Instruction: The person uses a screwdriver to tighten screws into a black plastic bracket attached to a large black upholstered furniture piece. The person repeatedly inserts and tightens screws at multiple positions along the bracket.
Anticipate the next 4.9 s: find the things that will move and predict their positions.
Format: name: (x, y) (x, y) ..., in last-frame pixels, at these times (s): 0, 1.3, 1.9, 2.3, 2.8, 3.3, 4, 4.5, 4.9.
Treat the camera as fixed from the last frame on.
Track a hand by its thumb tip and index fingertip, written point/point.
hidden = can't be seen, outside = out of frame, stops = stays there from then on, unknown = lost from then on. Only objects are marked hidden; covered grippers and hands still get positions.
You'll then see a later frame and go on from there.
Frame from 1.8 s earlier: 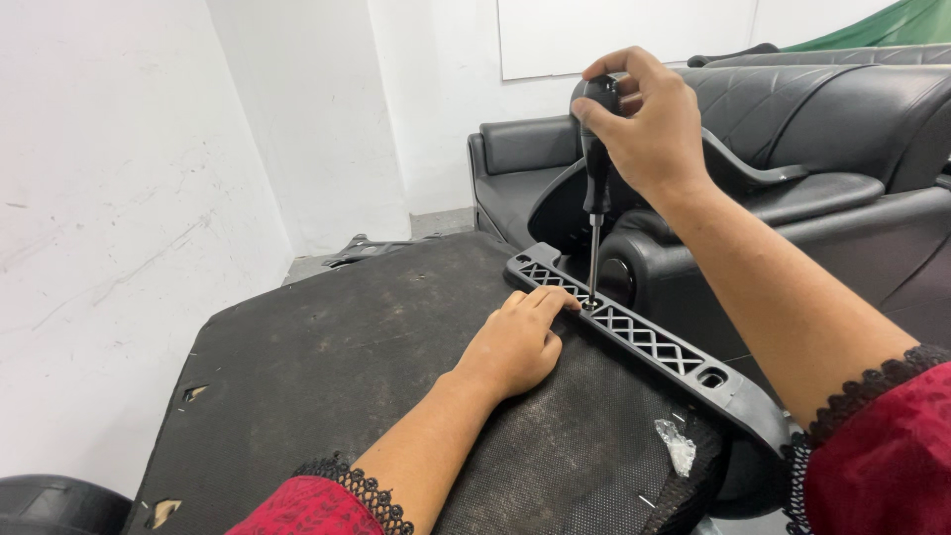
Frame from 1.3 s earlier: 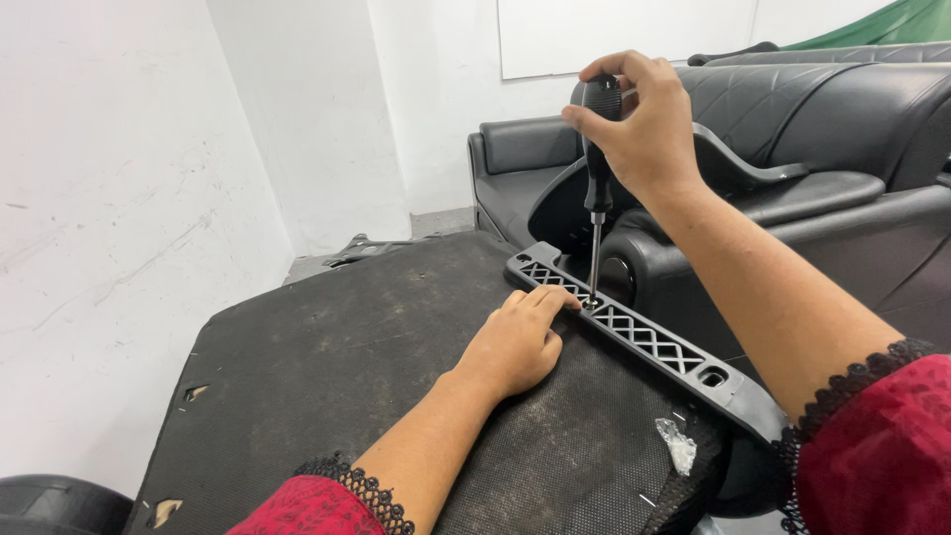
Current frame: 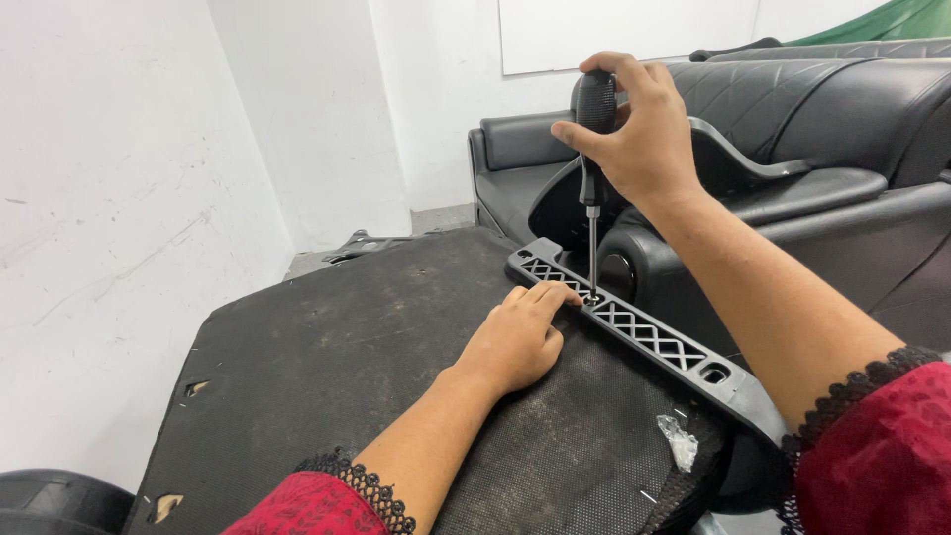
right hand: (558, 127)/(588, 71) (560, 126)/(583, 69) (570, 120)/(596, 73) (581, 108)/(590, 51) (569, 119)/(583, 71) (559, 114)/(591, 69) (564, 122)/(579, 75) (581, 154)/(604, 60) (572, 155)/(619, 60)

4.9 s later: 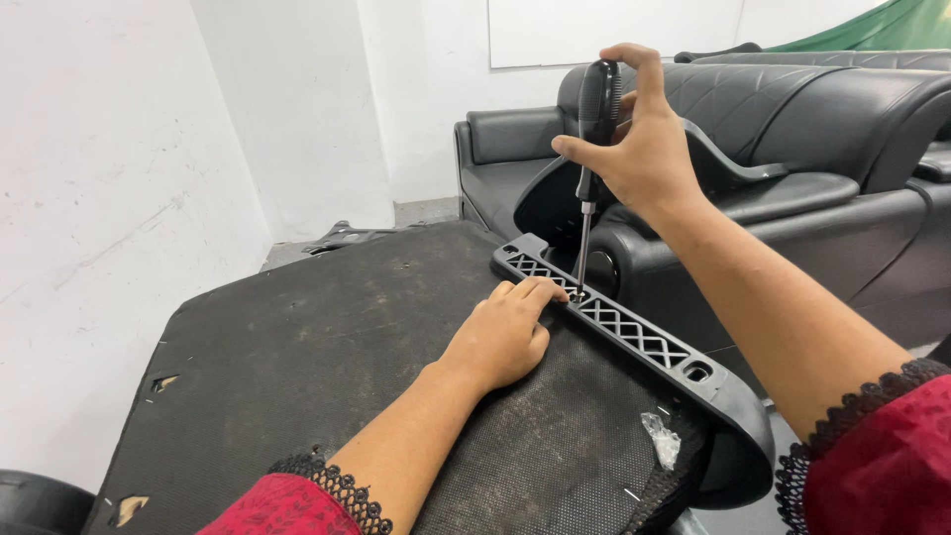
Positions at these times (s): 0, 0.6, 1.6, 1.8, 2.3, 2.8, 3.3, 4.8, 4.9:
black-handled screwdriver: (590, 175) (588, 174) (578, 174) (588, 172) (599, 173) (585, 172) (564, 174) (595, 170) (587, 170)
right hand: (562, 151)/(611, 56) (578, 165)/(599, 52) (567, 178)/(572, 121) (579, 167)/(577, 145) (568, 176)/(572, 164) (571, 178)/(570, 167) (556, 180)/(554, 168) (574, 175)/(582, 175) (568, 176)/(571, 177)

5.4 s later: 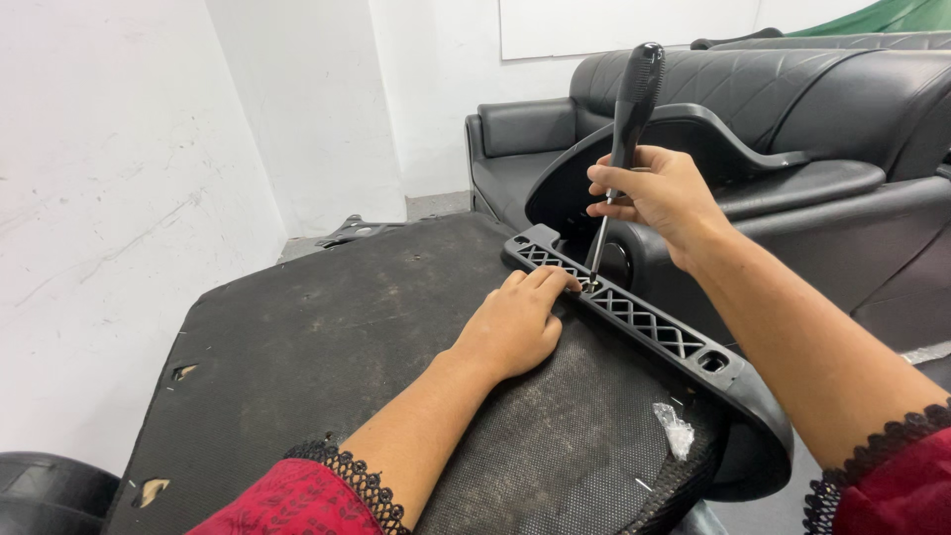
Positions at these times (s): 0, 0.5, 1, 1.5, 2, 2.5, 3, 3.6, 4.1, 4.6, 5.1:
black-handled screwdriver: (621, 160) (613, 157) (618, 151) (628, 156) (637, 160) (645, 165) (639, 163) (616, 157) (606, 159) (614, 161) (621, 161)
right hand: (595, 170)/(600, 172) (593, 175)/(606, 167) (592, 152)/(591, 161) (619, 14)/(624, 15) unknown

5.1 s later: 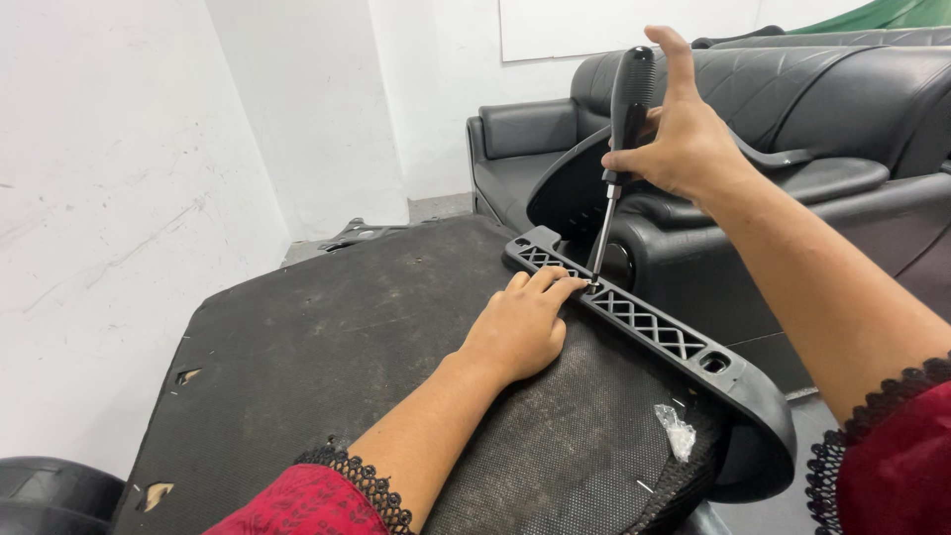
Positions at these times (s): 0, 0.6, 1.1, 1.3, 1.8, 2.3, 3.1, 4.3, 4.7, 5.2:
black-handled screwdriver: (620, 162) (597, 161) (608, 160) (614, 162) (660, 163) (583, 213) (503, 334) stops
left hand: (551, 319)/(578, 279) (554, 319)/(580, 279) (553, 320)/(582, 282) (553, 321)/(581, 283) (575, 303)/(574, 270) (508, 240)/(524, 244) (520, 285)/(528, 275) stops
right hand: (611, 167)/(646, 39) (585, 176)/(605, 42) (587, 170)/(629, 39) (603, 165)/(643, 44) (656, 145)/(708, 89) (561, 224)/(600, 184) (574, 288)/(590, 281) (594, 290)/(604, 281) stops

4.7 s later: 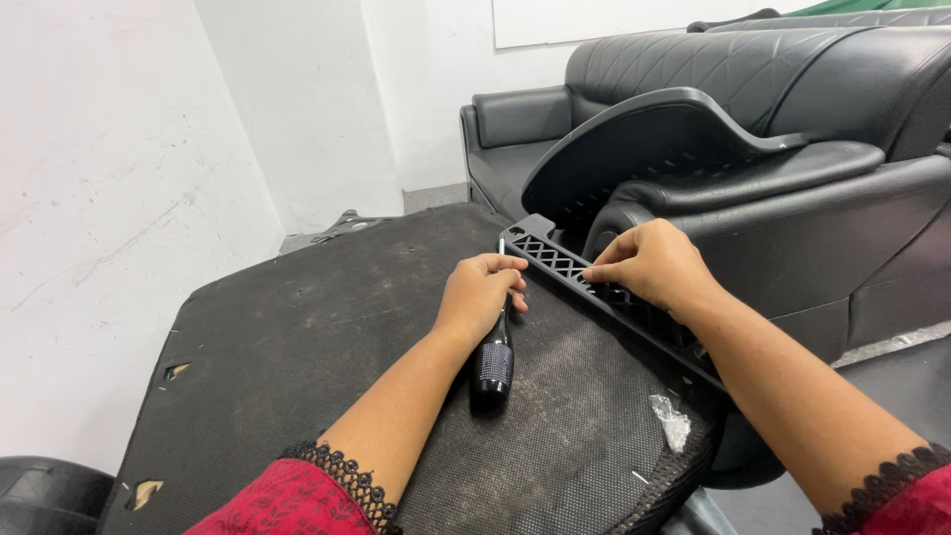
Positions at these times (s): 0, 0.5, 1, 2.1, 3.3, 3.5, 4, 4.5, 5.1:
right hand: (589, 279)/(598, 274) (588, 278)/(597, 267) (588, 278)/(590, 265) (593, 276)/(585, 270) (586, 276)/(591, 269) (586, 277)/(591, 268) (590, 277)/(585, 266) (585, 276)/(579, 265) (584, 279)/(587, 268)

